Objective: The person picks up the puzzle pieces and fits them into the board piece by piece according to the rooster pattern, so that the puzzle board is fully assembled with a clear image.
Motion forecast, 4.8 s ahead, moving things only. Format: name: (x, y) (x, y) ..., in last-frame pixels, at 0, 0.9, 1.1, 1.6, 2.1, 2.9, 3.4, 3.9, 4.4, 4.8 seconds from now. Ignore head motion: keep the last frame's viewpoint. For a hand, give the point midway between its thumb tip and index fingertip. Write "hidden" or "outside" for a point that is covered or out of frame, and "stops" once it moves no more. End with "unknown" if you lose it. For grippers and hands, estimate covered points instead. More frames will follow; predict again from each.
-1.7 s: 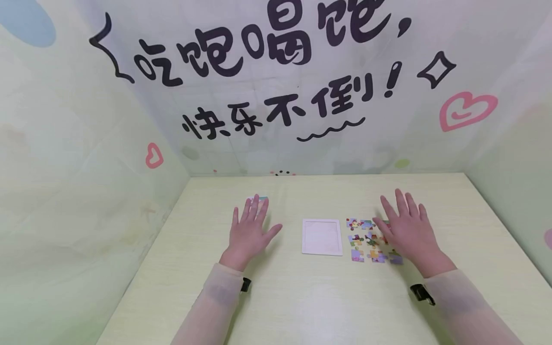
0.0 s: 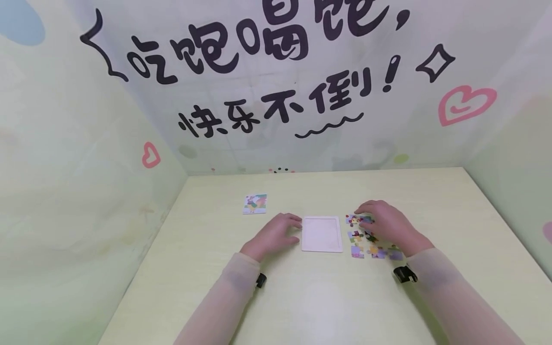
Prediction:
puzzle piece with rooster head: (352, 220) (352, 220) (351, 220) (351, 220) (348, 219) (334, 221) (324, 224) (313, 226) (309, 225) (308, 225)
right hand: (359, 221) (353, 224) (354, 224) (354, 223) (351, 221) (338, 226) (328, 227) (318, 229) (315, 228) (313, 227)

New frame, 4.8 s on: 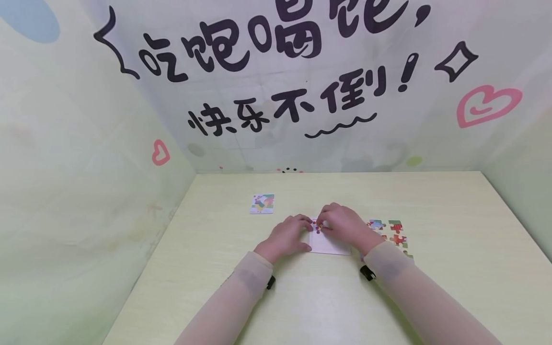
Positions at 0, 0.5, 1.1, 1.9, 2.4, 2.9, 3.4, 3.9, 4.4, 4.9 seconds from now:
right hand: (322, 229) (321, 227) (322, 227) (342, 229) (363, 228) (375, 229) stops

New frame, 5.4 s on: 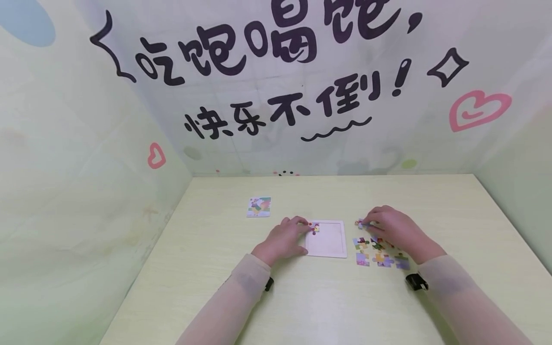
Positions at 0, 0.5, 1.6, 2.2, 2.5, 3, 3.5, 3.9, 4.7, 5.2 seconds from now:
blue sky puzzle piece: (363, 224) (354, 224) (338, 224) (329, 225) stops
right hand: (368, 230) (360, 229) (343, 229) (334, 231) (332, 231) (329, 231) (328, 232) (327, 231) (341, 230) (353, 228)

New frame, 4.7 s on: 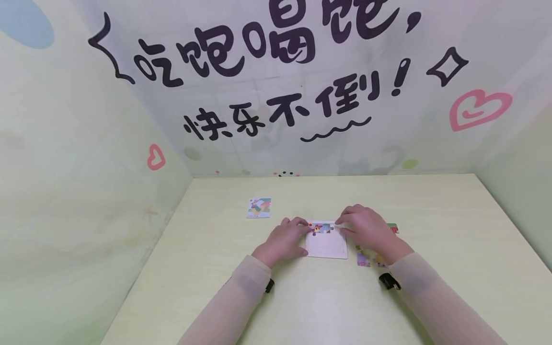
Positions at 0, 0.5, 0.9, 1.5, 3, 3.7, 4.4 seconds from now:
green and red puzzle piece: hidden hidden hidden hidden (393, 228) (389, 227) (379, 225)
right hand: (340, 230) (353, 228) (363, 229) (377, 228) (394, 232) (391, 230) (380, 230)

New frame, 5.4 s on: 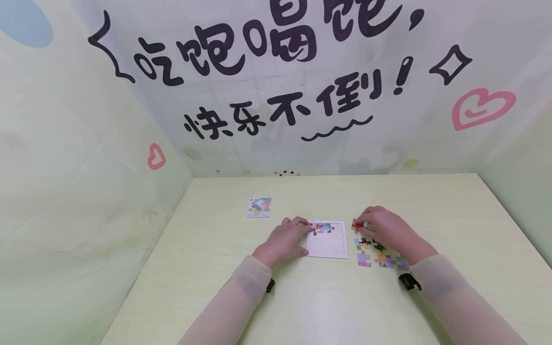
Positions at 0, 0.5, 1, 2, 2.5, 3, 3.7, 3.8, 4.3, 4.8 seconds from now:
green and red puzzle piece: (358, 225) (347, 227) (340, 229) stops
right hand: (360, 230) (349, 232) (342, 235) (340, 234) (344, 233) (353, 236) (360, 241) (360, 241) (363, 246) (365, 248)

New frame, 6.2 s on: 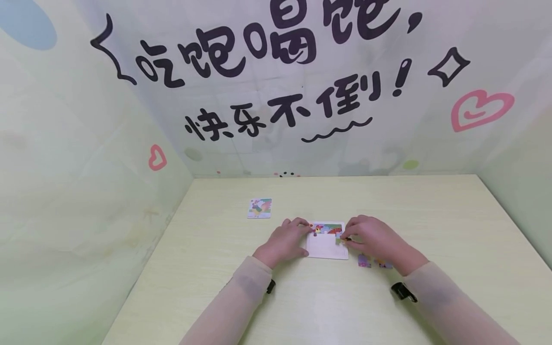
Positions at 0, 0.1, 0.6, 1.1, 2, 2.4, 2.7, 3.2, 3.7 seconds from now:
puzzle piece with rooster tail: (342, 240) (340, 240) (328, 240) (319, 239) stops
right hand: (348, 245) (345, 245) (332, 244) (323, 244) (319, 242) (319, 242) (321, 242) (333, 244) (344, 243)

